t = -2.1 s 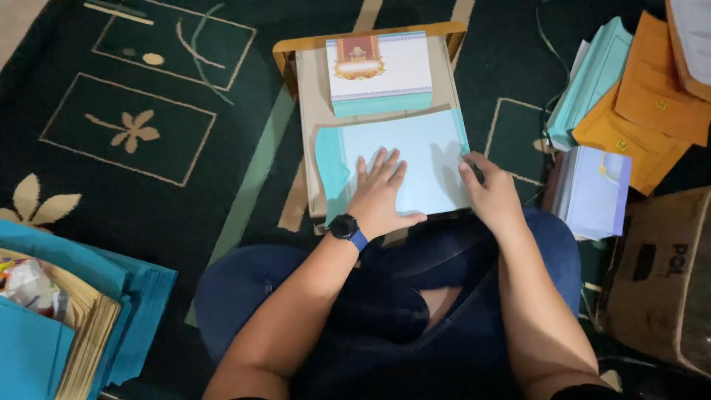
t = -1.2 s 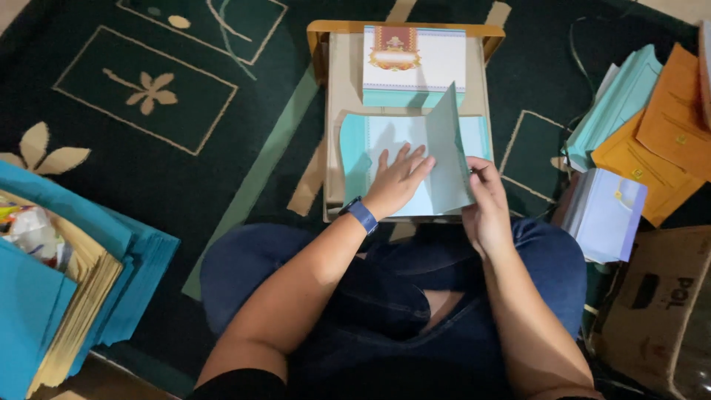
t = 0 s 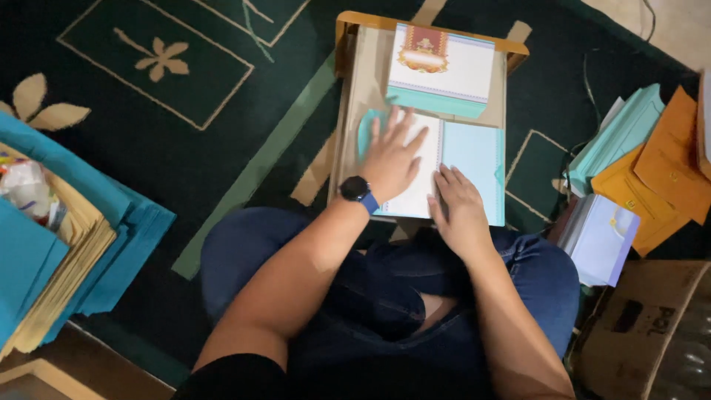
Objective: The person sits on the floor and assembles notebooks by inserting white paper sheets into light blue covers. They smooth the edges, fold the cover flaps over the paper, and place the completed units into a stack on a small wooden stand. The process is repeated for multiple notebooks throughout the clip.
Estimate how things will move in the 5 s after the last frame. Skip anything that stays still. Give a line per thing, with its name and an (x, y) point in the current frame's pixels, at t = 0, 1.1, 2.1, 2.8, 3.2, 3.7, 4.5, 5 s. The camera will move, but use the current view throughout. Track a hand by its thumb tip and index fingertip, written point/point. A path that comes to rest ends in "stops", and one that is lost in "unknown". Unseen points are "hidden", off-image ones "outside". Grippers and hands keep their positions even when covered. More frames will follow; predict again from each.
light blue and white folding card: (409, 164) (411, 169) (419, 160) (431, 151) (417, 173) (405, 171) (407, 168) (420, 170)
left hand: (416, 159)/(426, 128) (417, 161)/(418, 138) (437, 162)/(467, 139) (411, 137)/(401, 129) (426, 175)/(428, 150) (426, 177)/(423, 146) (407, 172)/(417, 158) (436, 182)/(449, 171)
right hand: (430, 197)/(437, 172) (443, 191)/(453, 186) (454, 192)/(451, 186) (459, 175)/(477, 159) (451, 186)/(463, 164) (442, 185)/(432, 154) (471, 183)/(457, 163) (479, 178)/(465, 174)

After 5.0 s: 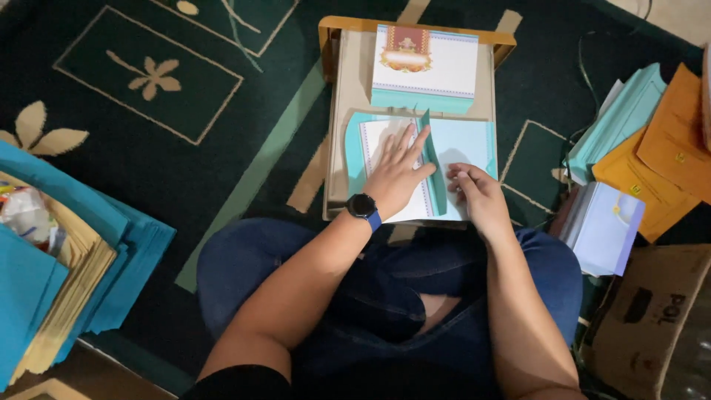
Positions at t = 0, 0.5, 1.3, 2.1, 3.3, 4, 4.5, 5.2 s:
light blue and white folding card: (402, 168) (391, 171) (385, 175) (448, 155) (425, 73) (421, 68) stops
light blue and white folding card: hidden hidden hidden (415, 180) (415, 180) (415, 180) (415, 172) (393, 176)
left hand: (419, 179)/(431, 168) (412, 167)/(405, 145) (403, 170)/(400, 144) (397, 151)/(398, 166) (405, 113)/(386, 68) (428, 203)/(429, 172) (431, 215)/(427, 177) (386, 150)/(371, 105)
right hand: (462, 173)/(448, 169) (428, 198)/(428, 185) (417, 228)/(414, 193) (465, 186)/(493, 158) (454, 110)/(477, 78) (471, 197)/(490, 184) (484, 196)/(492, 190) (412, 220)/(413, 195)

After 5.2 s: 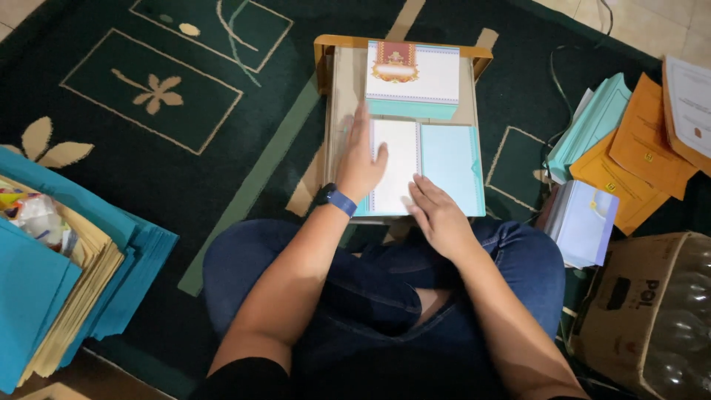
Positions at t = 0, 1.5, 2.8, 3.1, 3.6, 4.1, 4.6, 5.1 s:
left hand: (383, 142)/(367, 101) (400, 154)/(425, 137) (405, 169)/(410, 144) (399, 164)/(404, 140) (400, 161)/(407, 156) (399, 173)/(423, 176) (407, 167)/(413, 169) (407, 168)/(406, 141)
right hand: (411, 207)/(410, 184) (417, 187)/(419, 180) (423, 181)/(414, 151) (418, 161)/(408, 132) (428, 166)/(423, 160) (443, 178)/(452, 164) (425, 180)/(418, 173) (415, 186)/(413, 165)

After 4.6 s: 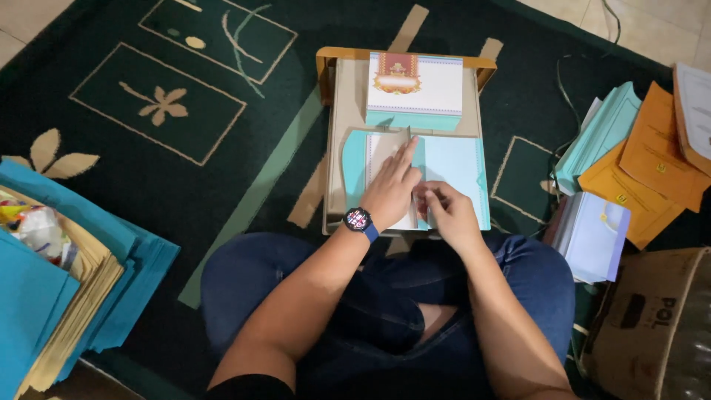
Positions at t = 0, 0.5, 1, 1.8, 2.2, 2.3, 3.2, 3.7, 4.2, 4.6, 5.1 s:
light blue and white folding card: (394, 180) (391, 181) (391, 182) (390, 183) (393, 180) (405, 173) (419, 80) (413, 81) stops
left hand: (408, 180)/(414, 182) (408, 181)/(407, 154) (406, 176)/(403, 150) (409, 247)/(414, 185) (409, 207)/(406, 205) (403, 191)/(418, 189) (393, 110)/(381, 83) (392, 119)/(378, 92) (396, 118)/(382, 88) (428, 203)/(427, 176) (431, 223)/(421, 180)
right hand: (426, 193)/(419, 186) (416, 199)/(414, 178) (413, 216)/(417, 186) (425, 227)/(419, 201) (453, 209)/(447, 188) (457, 211)/(456, 188) (455, 105)/(464, 88) (439, 120)/(453, 95) (471, 127)/(487, 99) (476, 191)/(495, 177) (468, 196)/(478, 180)

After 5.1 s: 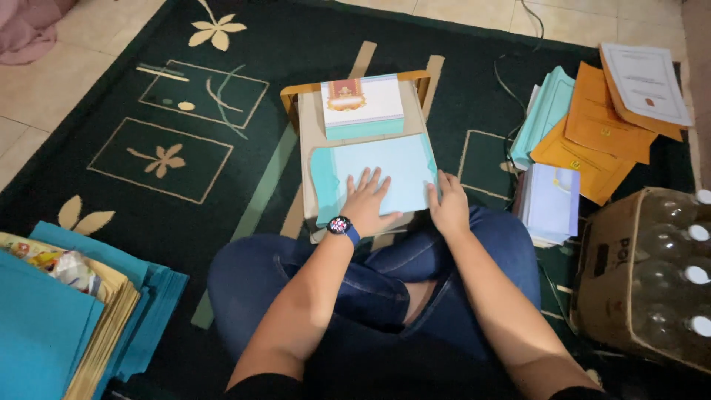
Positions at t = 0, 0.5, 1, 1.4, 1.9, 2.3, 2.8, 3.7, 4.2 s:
light blue and white folding card: (374, 178) (375, 176) (372, 166) (369, 165) (356, 171) (357, 169) (363, 168) (346, 177) (347, 177)
left hand: (400, 214)/(388, 180) (396, 203)/(384, 180) (397, 200)/(388, 178) (390, 198)/(390, 178) (359, 160)/(371, 176) (364, 162)/(372, 174) (369, 165)/(372, 168) (380, 190)/(384, 170) (378, 188)/(372, 167)
right hand: (430, 186)/(438, 171) (446, 178)/(436, 175) (432, 188)/(436, 170) (396, 199)/(413, 164) (379, 208)/(384, 181) (384, 206)/(386, 181) (397, 201)/(399, 174) (384, 204)/(382, 184) (381, 174)/(377, 153)

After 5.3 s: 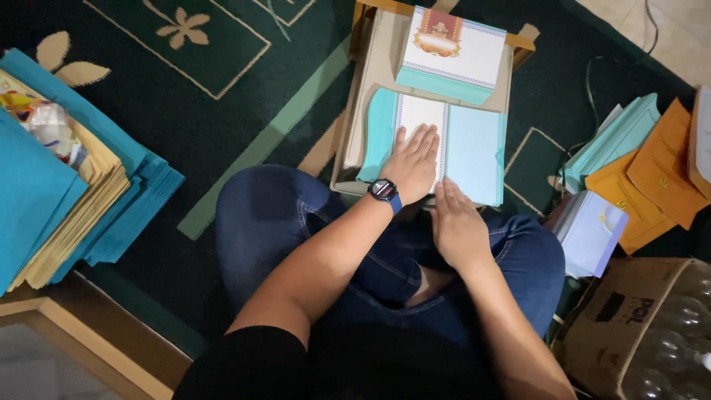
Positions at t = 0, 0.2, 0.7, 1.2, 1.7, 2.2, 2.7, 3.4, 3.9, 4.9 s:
light blue and white folding card: (418, 142) (420, 141) (423, 142) (417, 153) (430, 139) (460, 117) (429, 151) (423, 149) stops
left hand: (431, 161)/(436, 135) (434, 161)/(440, 135) (436, 161)/(446, 127) (434, 216)/(440, 150) (452, 223)/(451, 136) (421, 121)/(416, 113) (431, 161)/(442, 137) (431, 167)/(440, 144) (424, 159)/(435, 152) (452, 170)/(445, 152)
right hand: (433, 210)/(439, 184) (441, 182)/(445, 174) (447, 169)/(459, 154) (460, 167)/(459, 163) (461, 174)/(479, 136) (499, 148)/(537, 128) (457, 163)/(465, 153) (451, 148)/(450, 120) (461, 162)/(471, 147) (459, 163)/(447, 156)

